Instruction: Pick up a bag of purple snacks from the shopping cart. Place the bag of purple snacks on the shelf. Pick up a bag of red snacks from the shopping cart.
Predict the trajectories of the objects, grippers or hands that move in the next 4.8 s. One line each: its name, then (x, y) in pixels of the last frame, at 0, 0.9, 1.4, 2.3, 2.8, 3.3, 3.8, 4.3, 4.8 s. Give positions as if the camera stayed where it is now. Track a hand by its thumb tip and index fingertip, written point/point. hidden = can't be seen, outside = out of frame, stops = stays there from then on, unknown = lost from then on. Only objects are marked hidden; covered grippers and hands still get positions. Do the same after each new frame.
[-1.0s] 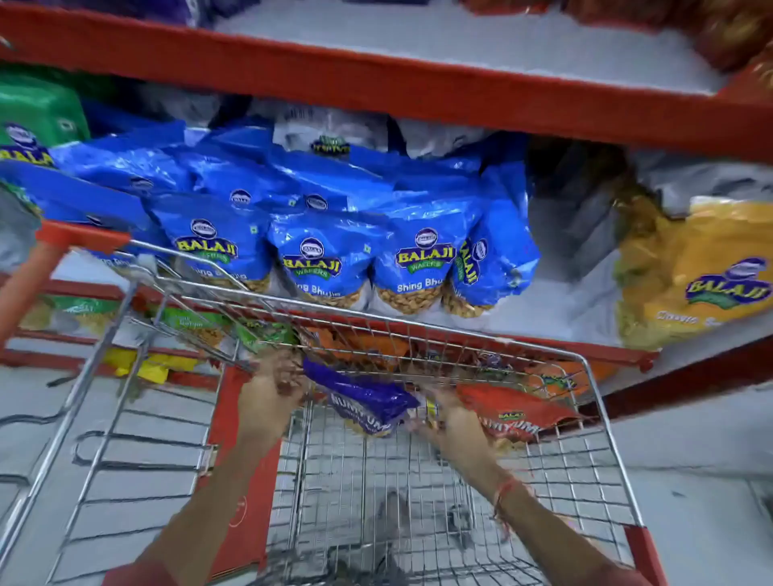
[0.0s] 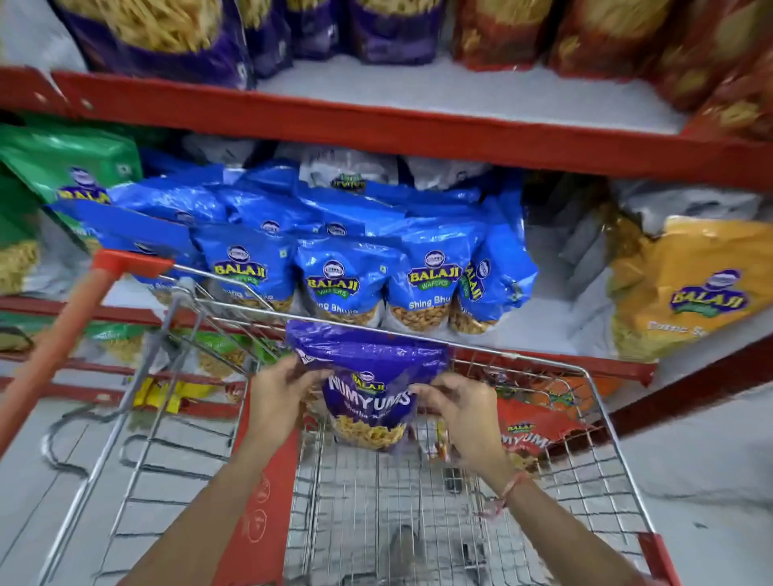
purple Numyums snack bag: (368, 389) outside outside outside outside outside stops
red Numyums snack bag: (527, 435) (527, 435) (527, 435) (527, 435) (527, 435) (527, 435) (519, 435) (510, 428) (535, 368)
left hand: (317, 378)/(325, 368) outside outside outside/(331, 14) outside/(331, 22) (379, 158)/(398, 161) (465, 419)/(449, 385) (467, 408)/(461, 409) (474, 343)/(478, 336)
right hand: (413, 387)/(418, 398) outside outside outside/(446, 48) outside/(440, 68) (505, 215)/(491, 221) (568, 433)/(569, 417) (554, 425)/(552, 410) (591, 349)/(605, 337)

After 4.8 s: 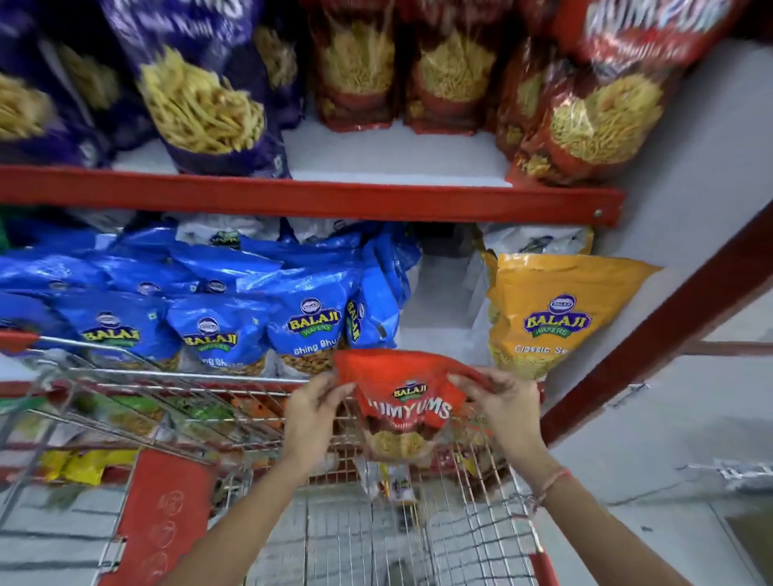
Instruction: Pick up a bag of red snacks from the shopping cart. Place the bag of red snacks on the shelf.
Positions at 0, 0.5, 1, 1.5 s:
red Numyums snack bag: (407, 405) (393, 207) outside outside
left hand: (351, 385)/(354, 378) (314, 181)/(321, 180) outside outside
right hand: (449, 382)/(457, 370) (492, 153)/(497, 140) outside outside

